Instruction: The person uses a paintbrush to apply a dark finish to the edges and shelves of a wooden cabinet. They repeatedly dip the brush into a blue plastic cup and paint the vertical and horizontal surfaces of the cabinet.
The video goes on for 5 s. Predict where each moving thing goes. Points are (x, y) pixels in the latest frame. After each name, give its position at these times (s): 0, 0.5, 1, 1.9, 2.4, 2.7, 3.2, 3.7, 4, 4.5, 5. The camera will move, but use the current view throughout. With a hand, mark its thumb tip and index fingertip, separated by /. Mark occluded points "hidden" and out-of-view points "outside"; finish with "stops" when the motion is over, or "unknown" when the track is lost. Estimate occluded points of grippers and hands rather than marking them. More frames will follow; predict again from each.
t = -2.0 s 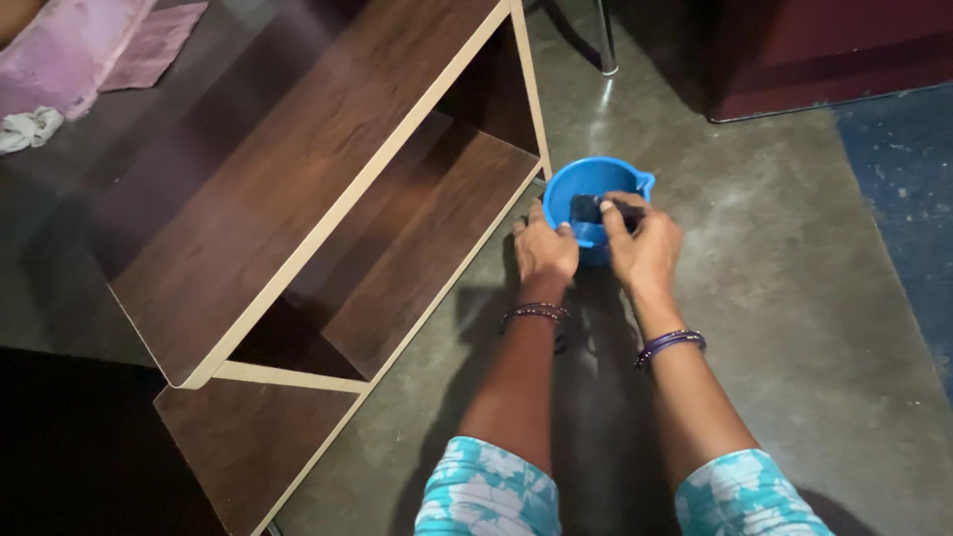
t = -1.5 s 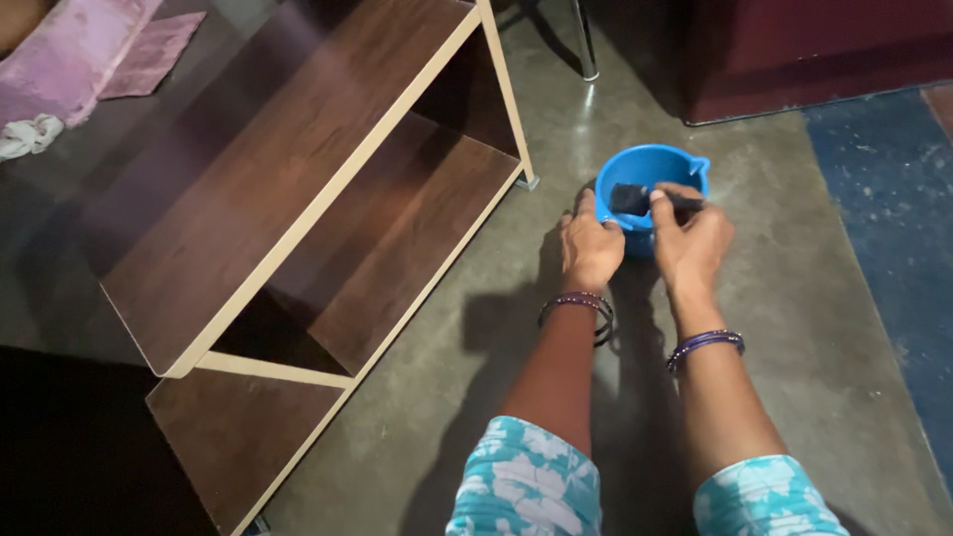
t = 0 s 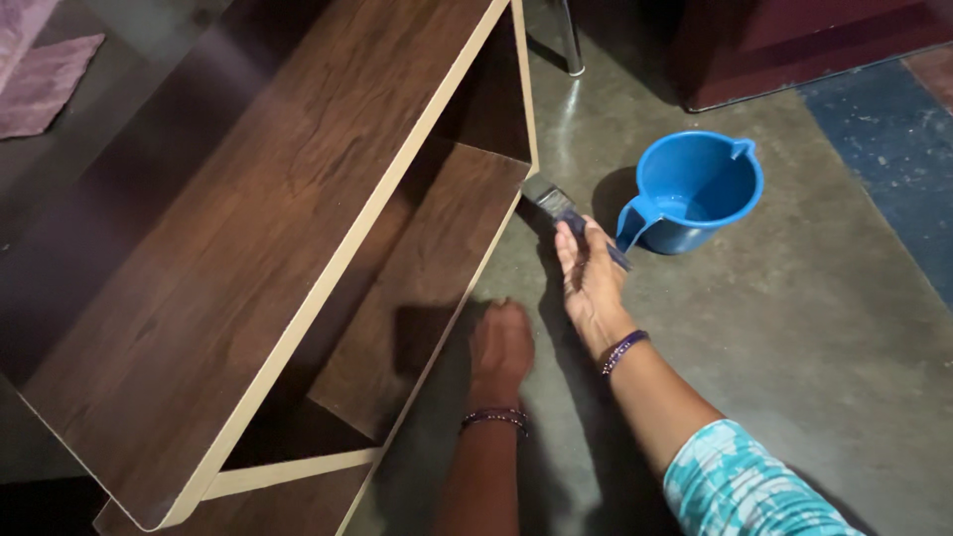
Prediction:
dark-handled paintbrush: (572, 220) (573, 224) (563, 239) (544, 243) (539, 233) (555, 230) (545, 234) (536, 251) (545, 258) (540, 275) (535, 277)
left hand: (515, 317)/(519, 316) (512, 294)/(504, 255) (498, 290)/(494, 260) (446, 273)/(444, 241) (447, 276)/(447, 241) (448, 274)/(447, 240) (449, 273)/(447, 241) (446, 271)/(444, 241) (445, 273)/(443, 243) (442, 274)/(444, 247) (442, 281)/(446, 258)
right hand: (592, 227)/(585, 220) (593, 231)/(585, 226) (583, 245)/(579, 241) (561, 244)/(556, 243) (555, 236)/(546, 231) (576, 236)/(567, 232) (562, 234)/(555, 230) (555, 249)/(545, 246) (563, 253)/(552, 252) (557, 271)/(545, 270) (551, 273)/(542, 274)

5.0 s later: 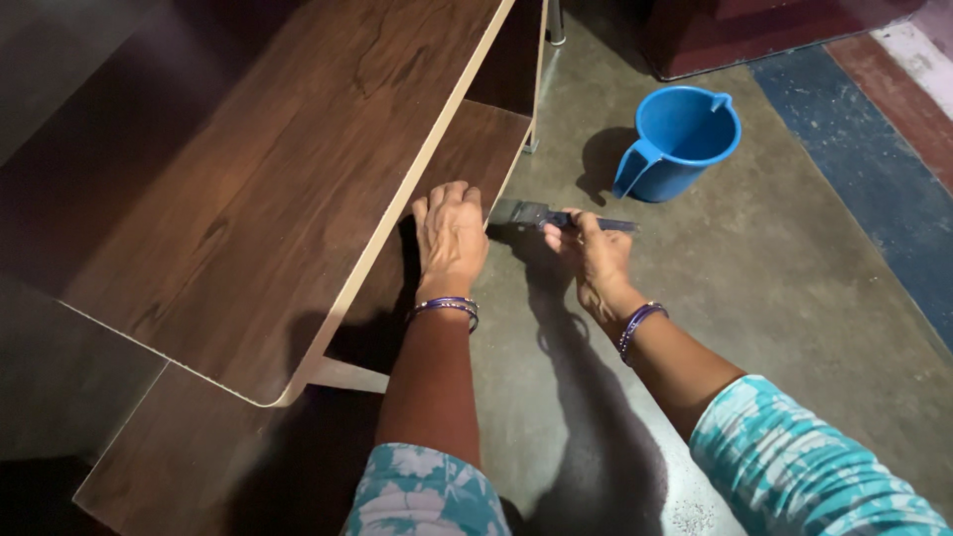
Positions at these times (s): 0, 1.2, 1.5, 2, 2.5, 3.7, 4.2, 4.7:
dark-handled paintbrush: (561, 219) (577, 207) (559, 222) (574, 198) (581, 190) (591, 223) (568, 215) (550, 231)
left hand: (471, 221)/(476, 197) (474, 215)/(477, 176) (483, 215)/(483, 177) (515, 178)/(515, 162) (526, 183)/(525, 163) (499, 268)/(499, 239) (478, 264)/(475, 229) (475, 262)/(472, 231)
right hand: (578, 214)/(567, 216) (597, 202)/(584, 201) (575, 213)/(560, 216) (583, 190)/(567, 197) (582, 178)/(574, 191) (609, 211)/(599, 212) (584, 205)/(574, 210) (564, 219)/(556, 227)

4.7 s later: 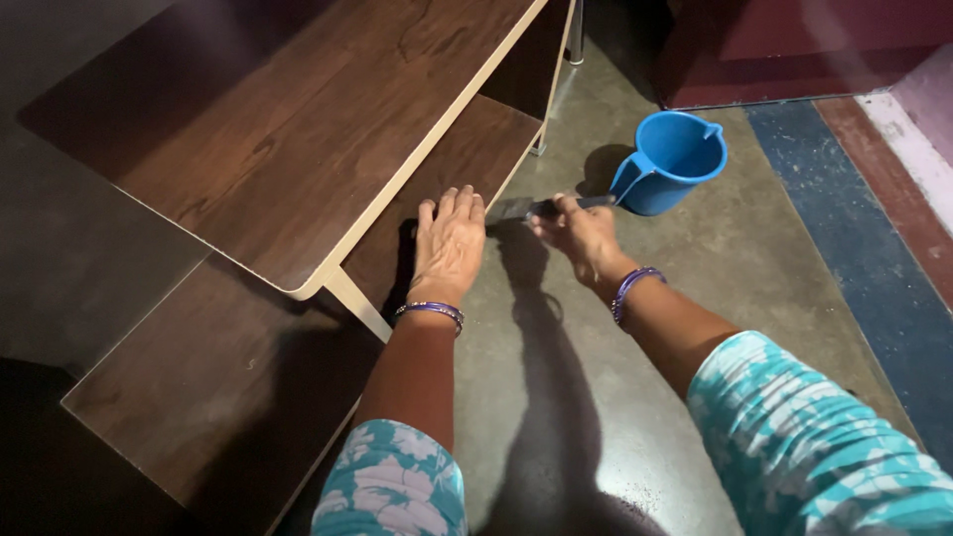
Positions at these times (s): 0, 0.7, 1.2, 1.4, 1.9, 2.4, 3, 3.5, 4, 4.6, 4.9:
dark-handled paintbrush: (548, 208) (543, 225) (540, 229) (563, 220) (544, 224) (540, 233) (526, 251) (517, 265) (509, 270) (507, 268) (543, 225)
left hand: (473, 223)/(474, 194) (459, 224)/(460, 198) (456, 223)/(459, 201) (457, 223)/(458, 201) (456, 227)/(459, 207) (454, 227)/(456, 208) (457, 232)/(459, 218) (460, 229)/(461, 224) (456, 233)/(458, 225) (458, 233)/(460, 226) (463, 219)/(463, 204)
right hand: (562, 198)/(554, 205) (562, 212)/(550, 220) (562, 221)/(549, 227) (583, 215)/(573, 214) (562, 220)/(554, 219) (557, 228)/(548, 228) (541, 244)/(531, 246) (530, 255)/(520, 259) (519, 260)/(512, 268) (517, 254)/(505, 264) (560, 219)/(555, 223)

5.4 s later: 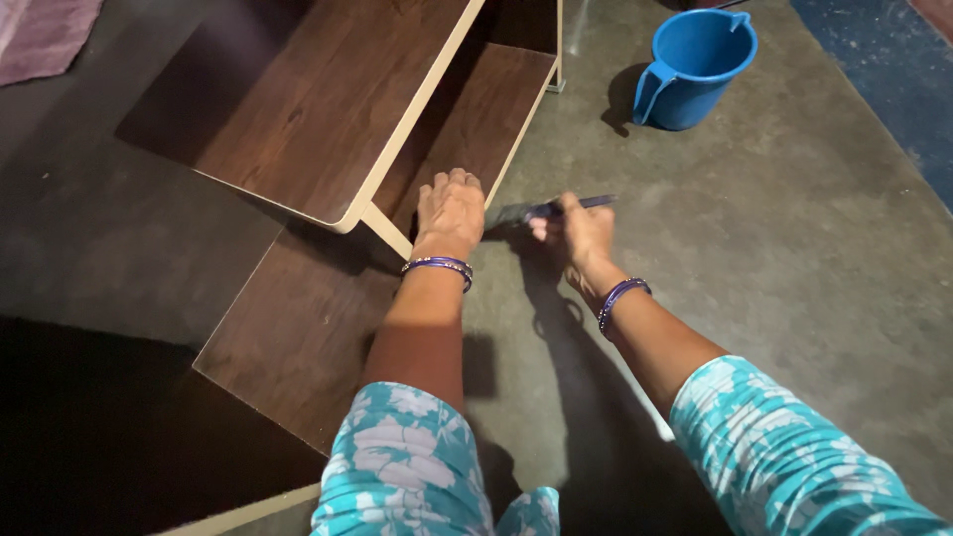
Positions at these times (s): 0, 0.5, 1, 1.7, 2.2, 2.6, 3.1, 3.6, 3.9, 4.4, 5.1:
dark-handled paintbrush: (548, 210) (538, 212) (530, 221) (549, 208) (540, 204) (548, 211) (528, 227) (491, 249) (490, 254) (501, 262) (498, 270)
left hand: (468, 195)/(468, 181) (470, 199)/(470, 184) (471, 196)/(472, 183) (472, 201)/(472, 191) (466, 215)/(465, 208) (466, 247)/(469, 225) (435, 286)/(441, 257) (420, 282)/(437, 245) (397, 276)/(415, 237) (413, 256)/(436, 224) (422, 265)/(453, 240)
right hand: (561, 197)/(551, 208) (553, 199)/(543, 209) (544, 205)/(535, 216) (560, 193)/(549, 204) (549, 187)/(537, 199) (565, 199)/(556, 207) (534, 218)/(534, 219) (499, 239)/(498, 240) (495, 243)/(494, 245) (505, 253)/(508, 253) (508, 265)/(504, 260)

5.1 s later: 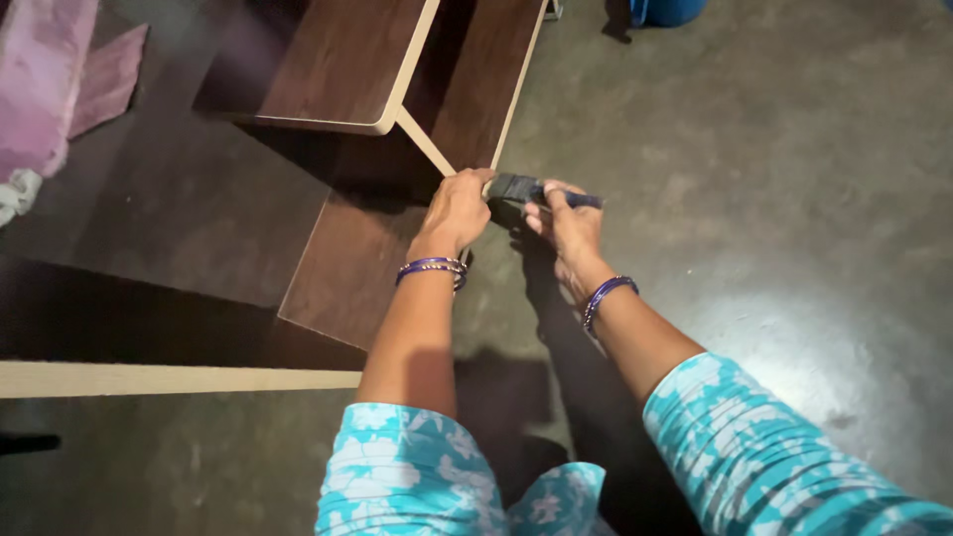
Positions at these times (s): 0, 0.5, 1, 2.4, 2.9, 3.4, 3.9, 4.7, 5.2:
dark-handled paintbrush: (542, 194) (542, 196) (545, 202) (540, 214) (533, 226) (528, 231) (522, 244) (558, 199) (552, 187)
left hand: (474, 198)/(496, 171) (476, 188)/(494, 164) (472, 201)/(493, 175) (464, 210)/(475, 188) (463, 214)/(473, 196) (463, 216)/(471, 201) (461, 219)/(466, 207) (463, 221)/(472, 206) (453, 222)/(469, 198)
right hand: (550, 186)/(545, 184) (548, 190)/(543, 186) (552, 193)/(544, 195) (545, 203)/(539, 208) (535, 213)/(531, 224) (532, 214)/(529, 226) (523, 226)/(522, 237) (567, 188)/(562, 194) (558, 183)/(551, 179)

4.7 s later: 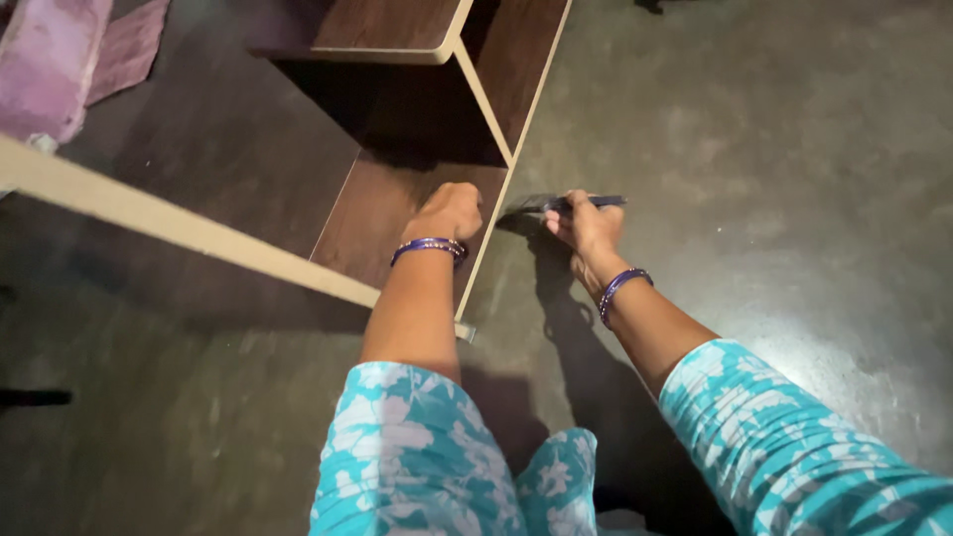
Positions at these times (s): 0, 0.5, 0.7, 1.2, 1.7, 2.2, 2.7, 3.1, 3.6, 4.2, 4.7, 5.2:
dark-handled paintbrush: (561, 204) (557, 191) (564, 196) (561, 189) (561, 196) (559, 202) (553, 208) (552, 214) (534, 221) (442, 211) (471, 202) (558, 109)
left hand: (467, 217)/(476, 203) (457, 217)/(474, 195) (457, 217)/(473, 193) (460, 211)/(476, 190) (462, 213)/(478, 190) (463, 213)/(478, 191) (462, 216)/(475, 197) (460, 217)/(471, 199) (450, 220)/(457, 206) (404, 210)/(407, 205) (423, 202)/(430, 196) (503, 156)/(505, 143)
right hand: (572, 193)/(566, 200) (564, 188)/(557, 183) (575, 186)/(565, 188) (570, 180)/(566, 182) (569, 185)/(562, 190) (566, 191)/(560, 195) (559, 196)/(555, 200) (560, 202)/(554, 207) (544, 207)/(536, 213) (448, 223)/(439, 206) (471, 210)/(461, 197) (561, 128)/(566, 122)

